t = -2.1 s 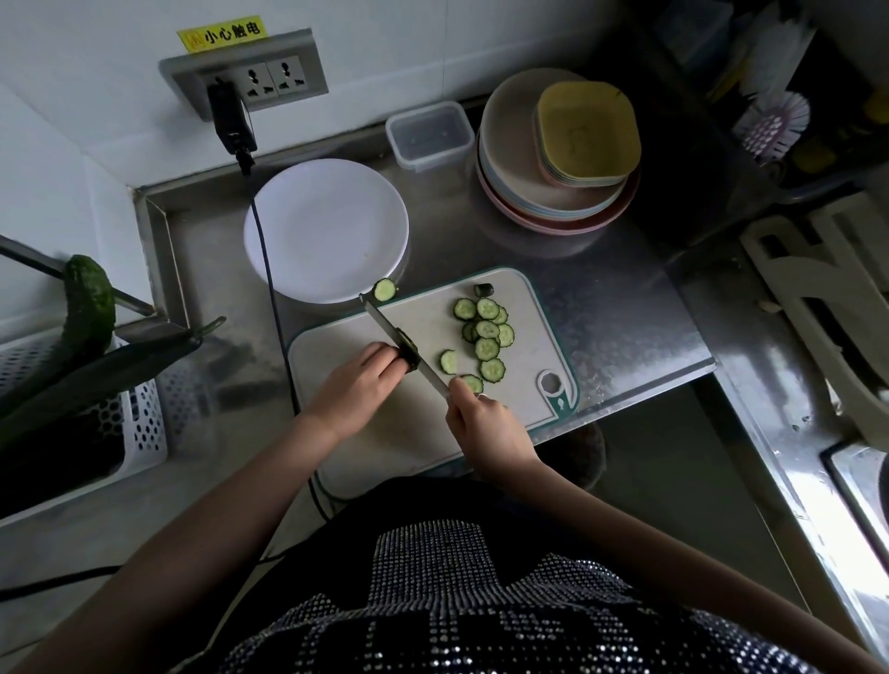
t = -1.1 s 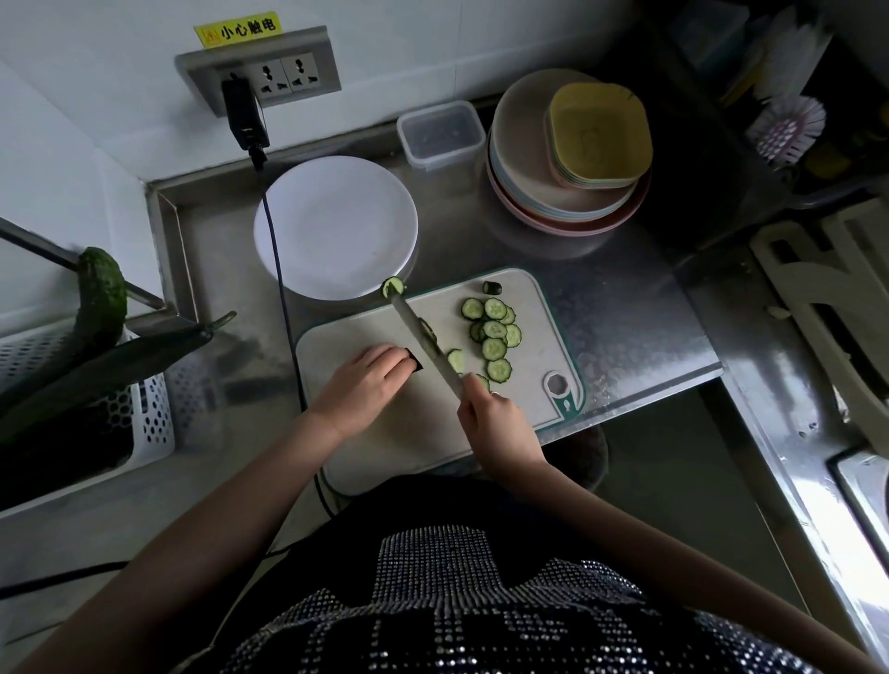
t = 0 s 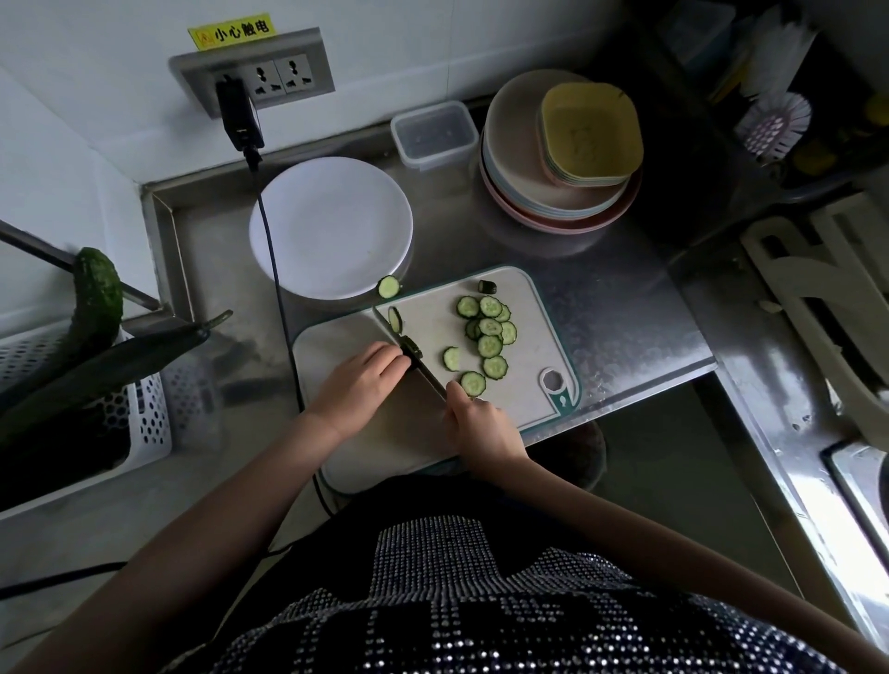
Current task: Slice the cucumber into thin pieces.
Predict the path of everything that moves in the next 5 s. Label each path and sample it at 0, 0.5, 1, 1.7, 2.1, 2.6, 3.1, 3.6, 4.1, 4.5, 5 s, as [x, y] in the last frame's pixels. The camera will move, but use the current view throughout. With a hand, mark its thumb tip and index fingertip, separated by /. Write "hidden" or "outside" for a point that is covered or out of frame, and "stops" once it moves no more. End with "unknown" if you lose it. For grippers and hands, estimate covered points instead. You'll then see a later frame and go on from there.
kitchen knife with black handle: [426, 374] [435, 370] [488, 355] [492, 364] [485, 362] [507, 364] [496, 371] [489, 380] [483, 363] [461, 364] [470, 355]
dark green cucumber piece: [394, 363] [390, 366] [394, 366] [394, 366] [394, 366] [394, 366] [394, 366] [394, 366] [394, 366] [392, 367] [380, 379]
round cucumber slice: [388, 286] [388, 286] [388, 286] [388, 286] [388, 286] [388, 286] [388, 286] [388, 286] [388, 286] [388, 286] [428, 289]
round cucumber slice: [394, 320] [394, 320] [389, 304] [405, 301] [424, 309] hidden hidden hidden [441, 300] stops
left hand: [384, 371]/[400, 359] [393, 371]/[397, 362] [371, 293]/[369, 307] [407, 313]/[407, 310] [406, 330]/[419, 318] [470, 358]/[467, 346] [480, 339]/[472, 315] [478, 361]/[466, 327] [415, 312]/[410, 304] [388, 390]/[394, 355] [379, 398]/[378, 369]
right hand: [451, 409]/[456, 411] [467, 402]/[475, 403] [507, 390]/[528, 385] [505, 398]/[529, 394] [502, 399]/[525, 391] [521, 395]/[541, 387] [511, 406]/[532, 392] [507, 419]/[526, 401] [505, 405]/[521, 392] [483, 407]/[487, 392] [493, 395]/[495, 393]

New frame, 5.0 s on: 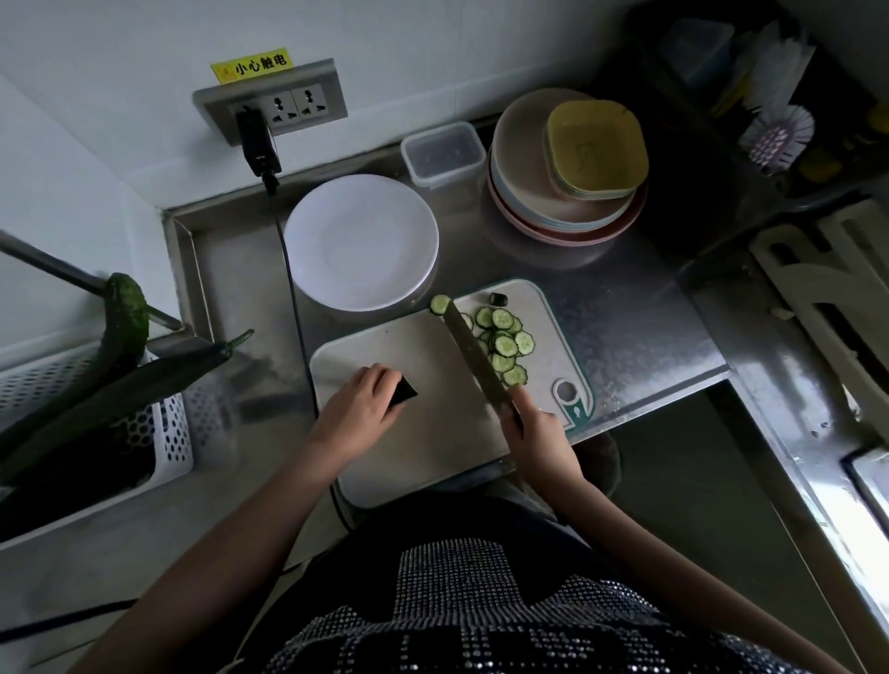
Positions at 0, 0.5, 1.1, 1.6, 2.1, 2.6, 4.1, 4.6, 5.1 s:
kitchen knife with black handle: [483, 368] [475, 369] [436, 384] [438, 382] [442, 384] [451, 370] [452, 378] [438, 382] [434, 381]
dark green cucumber piece: [394, 393] [414, 373] [413, 381] [415, 380] [415, 377] stops
round cucumber slice: [440, 304] [459, 299] stops
left hand: [394, 413]/[393, 384] [419, 389]/[409, 365] [417, 386]/[418, 371] [421, 384]/[416, 373] [414, 383]/[421, 368] [418, 383]/[415, 370] [407, 389]/[416, 376] [413, 386]/[409, 379] [412, 386]/[417, 372]
right hand: [507, 407]/[509, 405] [489, 402]/[490, 398] [469, 423]/[465, 409] [474, 425]/[467, 407] [470, 429]/[469, 418] [474, 414]/[481, 414] [477, 421]/[480, 416] [465, 419]/[471, 418] [466, 418]/[470, 417]

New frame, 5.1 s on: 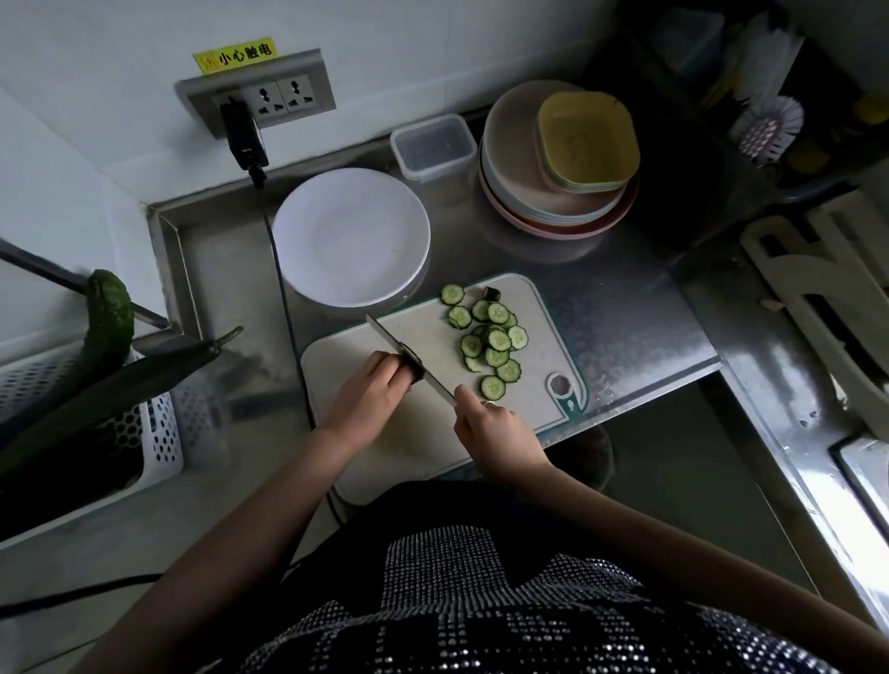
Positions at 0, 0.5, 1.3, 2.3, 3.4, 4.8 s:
kitchen knife with black handle: [428, 377] [425, 378] [427, 378] [427, 383] [443, 374] [484, 393]
round cucumber slice: hidden hidden [303, 377] [303, 377] [303, 377] [444, 339]
left hand: [406, 382]/[410, 367] [406, 380]/[400, 374] [395, 393]/[405, 372] [392, 389]/[404, 371] [314, 388]/[292, 379] [447, 345]/[444, 317]
right hand: [460, 413]/[465, 411] [463, 418]/[457, 405] [461, 412]/[463, 411] [457, 419]/[460, 410] [469, 404]/[482, 404] [506, 433]/[521, 408]

